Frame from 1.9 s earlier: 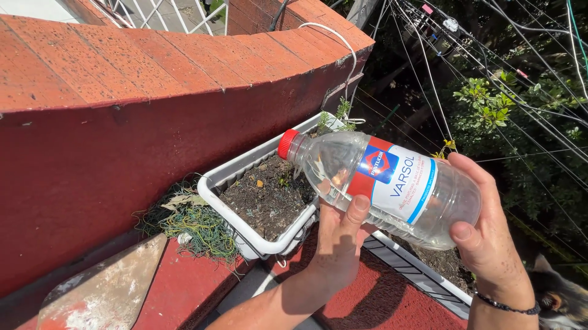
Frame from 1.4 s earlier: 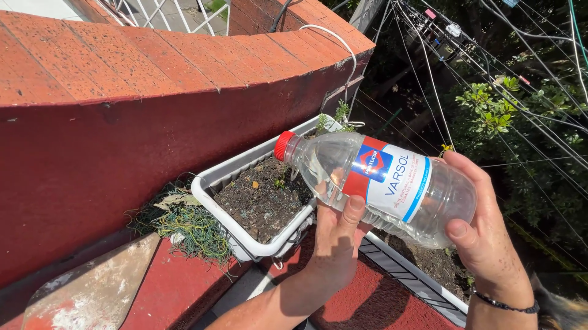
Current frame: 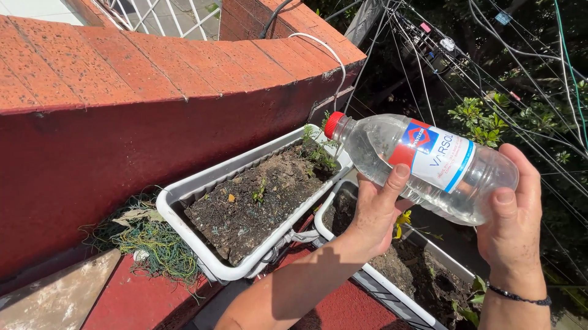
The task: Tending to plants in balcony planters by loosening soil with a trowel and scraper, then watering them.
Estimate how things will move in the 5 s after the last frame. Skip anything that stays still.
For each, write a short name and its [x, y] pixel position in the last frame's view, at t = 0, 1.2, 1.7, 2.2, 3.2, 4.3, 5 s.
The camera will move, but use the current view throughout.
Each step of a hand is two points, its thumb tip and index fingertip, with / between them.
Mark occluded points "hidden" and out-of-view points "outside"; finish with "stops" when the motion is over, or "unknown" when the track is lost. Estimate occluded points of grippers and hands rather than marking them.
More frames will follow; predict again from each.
clear Varsol bottle with red cap: [424, 167] [405, 164] [405, 163] [402, 169] [394, 170] [390, 173] [389, 174]
left hand: [401, 171]/[383, 153] [378, 167]/[369, 168] [378, 167]/[370, 173] [373, 171]/[378, 174] [361, 176]/[371, 171] [359, 178]/[371, 170] [359, 178]/[376, 167]
right hand: [502, 195]/[506, 148] [472, 184]/[481, 142] [472, 184]/[483, 142] [468, 188]/[481, 145] [460, 193]/[477, 143] [449, 197]/[469, 148] [449, 196]/[468, 146]

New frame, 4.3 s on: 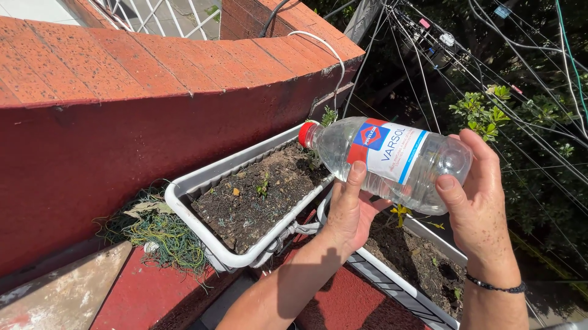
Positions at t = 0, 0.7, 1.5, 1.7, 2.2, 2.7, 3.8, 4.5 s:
clear Varsol bottle with red cap: [388, 162] [387, 163] [390, 169] [390, 169] [392, 168] [380, 167] [364, 195] [365, 196]
left hand: [358, 167]/[370, 161] [358, 167]/[375, 158] [362, 171]/[380, 157] [361, 171]/[378, 158] [363, 172]/[378, 156] [351, 170]/[364, 157] [339, 224]/[328, 181] [333, 216]/[355, 187]
right hand: [445, 182]/[463, 135] [445, 181]/[462, 133] [443, 189]/[467, 145] [441, 190]/[465, 147] [444, 188]/[464, 147] [435, 187]/[453, 141] [449, 227]/[444, 149] [439, 228]/[447, 155]

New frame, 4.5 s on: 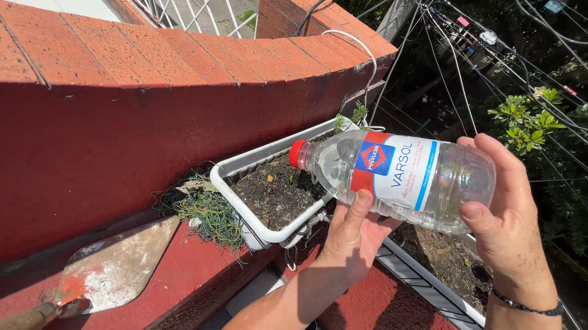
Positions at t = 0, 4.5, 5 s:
metal trowel with wooden handle: [110, 270] [100, 305] [200, 240]
left hand: [364, 194]/[385, 173] outside unknown
right hand: [470, 208]/[482, 140] outside outside

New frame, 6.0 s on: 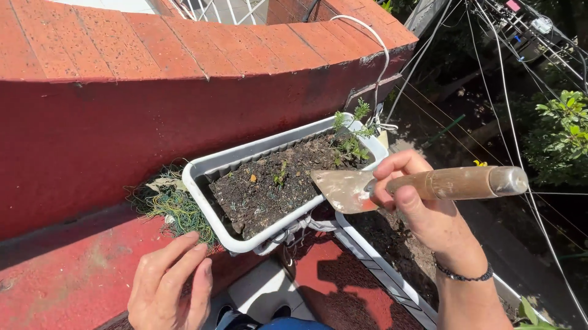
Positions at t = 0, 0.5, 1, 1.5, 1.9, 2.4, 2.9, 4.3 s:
metal trowel with wooden handle: [358, 191] [339, 143] [336, 143] [317, 146] [309, 159] [303, 167] [299, 168] [310, 157]
left hand: [205, 258]/[202, 245] [236, 255]/[220, 229] [242, 255]/[225, 231] [244, 251]/[223, 228] [243, 249]/[223, 228] [244, 252]/[225, 230] stops
right hand: [402, 193]/[380, 180] [365, 127]/[382, 113] [385, 94]/[385, 102] [339, 102]/[349, 97] [319, 101]/[335, 102] [319, 117]/[334, 119] [312, 111]/[331, 113] [329, 87]/[346, 94]

